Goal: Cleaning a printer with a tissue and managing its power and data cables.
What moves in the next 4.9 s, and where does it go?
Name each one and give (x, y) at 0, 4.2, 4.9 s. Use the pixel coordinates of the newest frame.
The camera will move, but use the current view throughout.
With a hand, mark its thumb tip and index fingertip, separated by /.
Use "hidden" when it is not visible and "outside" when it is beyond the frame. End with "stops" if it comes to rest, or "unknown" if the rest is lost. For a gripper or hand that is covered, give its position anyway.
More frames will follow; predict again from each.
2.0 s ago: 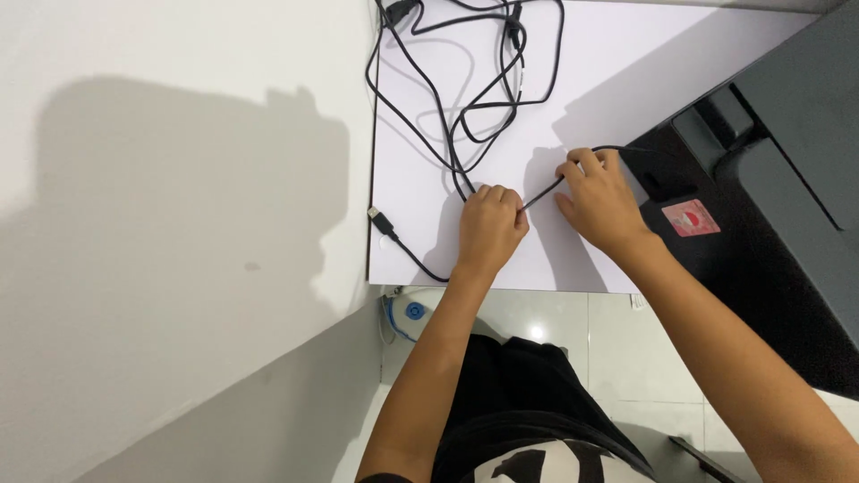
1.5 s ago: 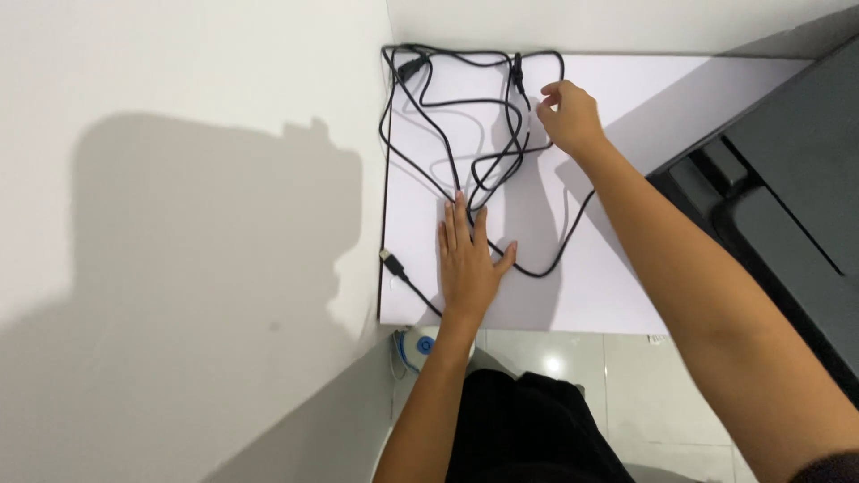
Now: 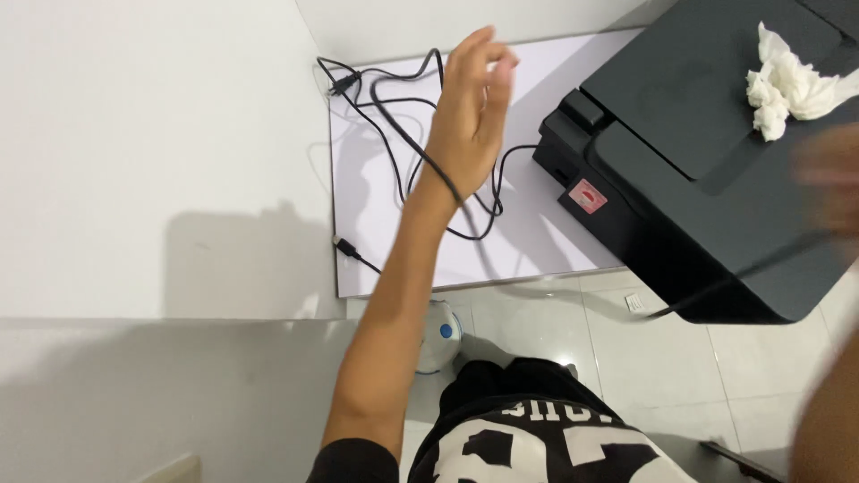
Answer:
black power cable: (591, 298) outside outside
black USB data cable: (403, 181) (695, 136) (657, 107)
left hand: (507, 75)/(511, 69) outside outside
right hand: (817, 140)/(745, 171) outside outside

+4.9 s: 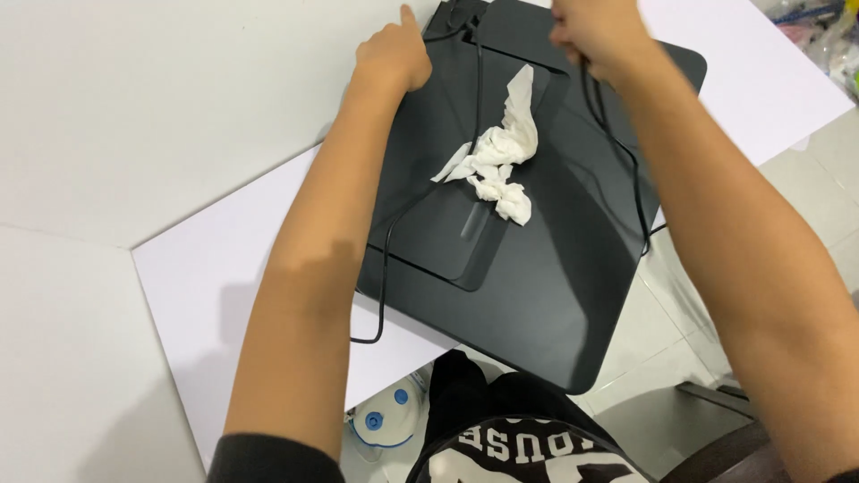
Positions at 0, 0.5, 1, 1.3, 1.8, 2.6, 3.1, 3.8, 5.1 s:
black power cable: (617, 145) (652, 221) (700, 336) (479, 452) (383, 393) (319, 376) (311, 311) (272, 260) (342, 178)
black USB data cable: (475, 134) (459, 190) (424, 217) (406, 304) (400, 291) (411, 320) (411, 320) (411, 320) (374, 134)
left hand: (409, 58)/(399, 3) (423, 67)/(392, 51) (368, 320)/(381, 313) (342, 282)/(363, 273) (320, 272)/(335, 267) (284, 285)/(291, 283) (258, 285)/(242, 292) (311, 313)/(263, 297) (365, 255)/(363, 233)
right hand: outside/(556, 17) (498, 6)/(501, 13) (669, 302)/(683, 324) (446, 390)/(483, 428) (394, 302)/(393, 329) (337, 389)/(338, 342) (320, 316)/(322, 301) (311, 176)/(329, 172) (382, 129)/(393, 110)

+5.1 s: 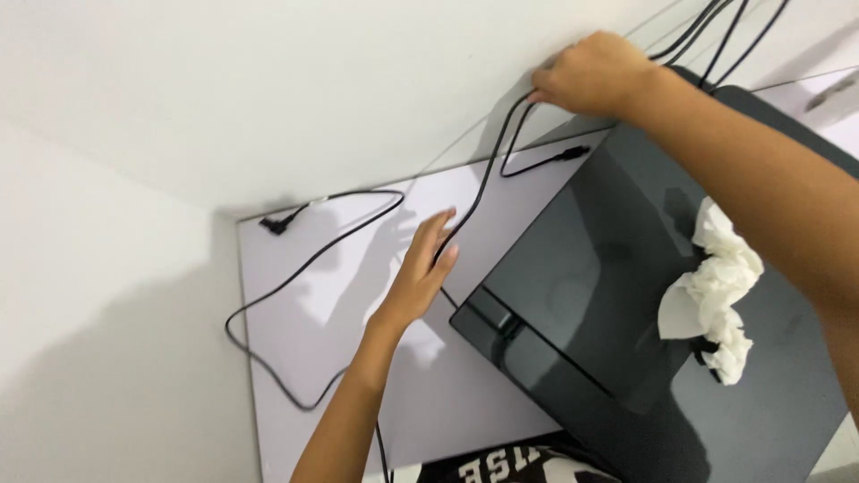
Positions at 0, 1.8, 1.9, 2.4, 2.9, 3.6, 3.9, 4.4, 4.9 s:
black USB data cable: (523, 105) (733, 139) (743, 116) (800, 20) (807, 9) outside outside (598, 93) (525, 152)
left hand: (459, 249)/(455, 212) (696, 162)/(716, 97) (676, 140)/(677, 101) (681, 100)/(665, 90) (637, 82)/(640, 89) (588, 125)/(585, 132) (589, 126)/(585, 132) (549, 92)/(559, 92) (485, 375)/(451, 337)
right hand: (535, 103)/(557, 88) outside unknown

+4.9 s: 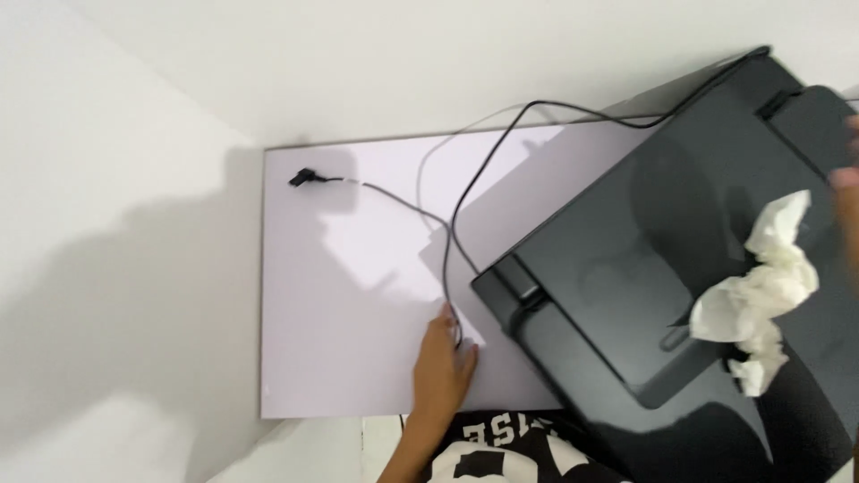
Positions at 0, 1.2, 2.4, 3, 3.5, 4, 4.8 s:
black power cable: (416, 209) (432, 349) (520, 346) (573, 363) (572, 344) (549, 325) (549, 331)
black USB data cable: (530, 105) (426, 220) stops
left hand: (472, 344)/(441, 304) (349, 396)/(362, 382) (530, 209)/(518, 234) (591, 210)/(576, 243) (581, 193)/(576, 235) (572, 190)/(563, 220) (554, 213)/(543, 231)
right hand: (794, 192)/(801, 153) (485, 216)/(466, 229) (514, 259)/(510, 250) (577, 254)/(575, 247) (595, 307)/(593, 279) (537, 272)/(552, 269) (547, 281)/(556, 282)

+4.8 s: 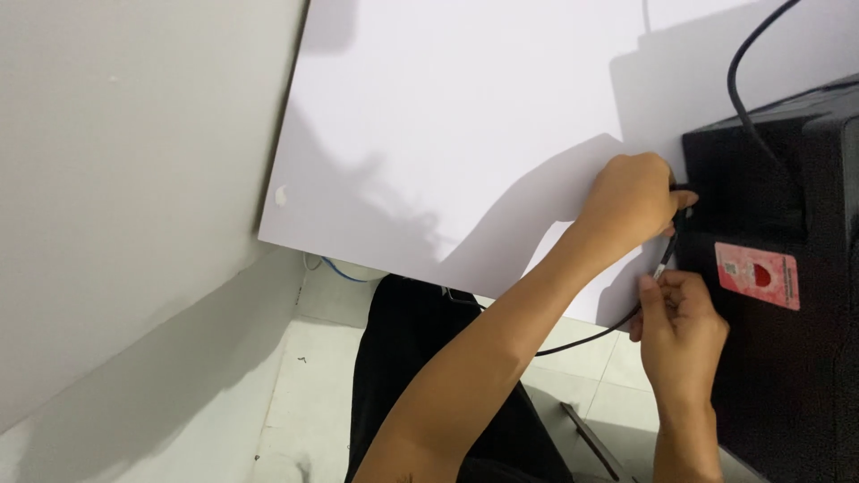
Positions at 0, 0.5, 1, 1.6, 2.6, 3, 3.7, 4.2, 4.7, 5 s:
black power cable: (597, 335) (573, 311) (485, 265) (489, 259) (514, 248) (532, 268) (569, 290) (547, 281) (559, 278) (550, 277)
left hand: (697, 194)/(662, 212) (695, 193)/(696, 154) (655, 197)/(678, 198) (636, 144)/(626, 133) (660, 175)/(681, 161) (694, 201)/(715, 188) (734, 214)/(749, 196) (715, 184)/(735, 126) (709, 184)/(766, 114) (697, 197)/(754, 106)
right hand: (645, 276)/(651, 281) (640, 243)/(631, 265) (696, 193)/(652, 195) (639, 184)/(625, 168) (673, 199)/(656, 185) (713, 261)/(693, 248) (741, 256)/(826, 195) (741, 229)/(813, 173) (731, 226)/(800, 164) (738, 221)/(820, 155)

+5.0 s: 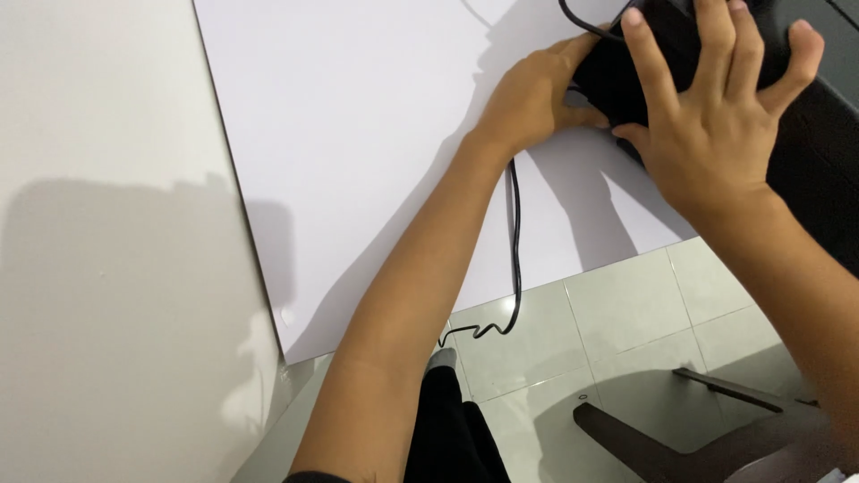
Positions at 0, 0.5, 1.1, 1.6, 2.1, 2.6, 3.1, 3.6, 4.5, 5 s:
black power cable: (517, 248) (537, 246) (550, 232) (535, 254) (528, 250) (492, 211) (502, 225) (560, 301) (719, 281) (764, 228)
left hand: (600, 125)/(602, 31) (629, 139)/(625, 36) (639, 117)/(640, 15) (633, 137)/(622, 89) (615, 138)/(607, 81) (500, 249)/(492, 216) (433, 337)/(422, 324) (637, 398)/(576, 390) (442, 271)/(416, 304) unknown
right hand: (642, 128)/(658, 57) (654, 135)/(720, 43) (652, 114)/(727, 11) (684, 130)/(723, 37) (671, 125)/(706, 34) (450, 320)/(470, 279) (597, 216)/(573, 255) (557, 431)/(502, 303) unknown

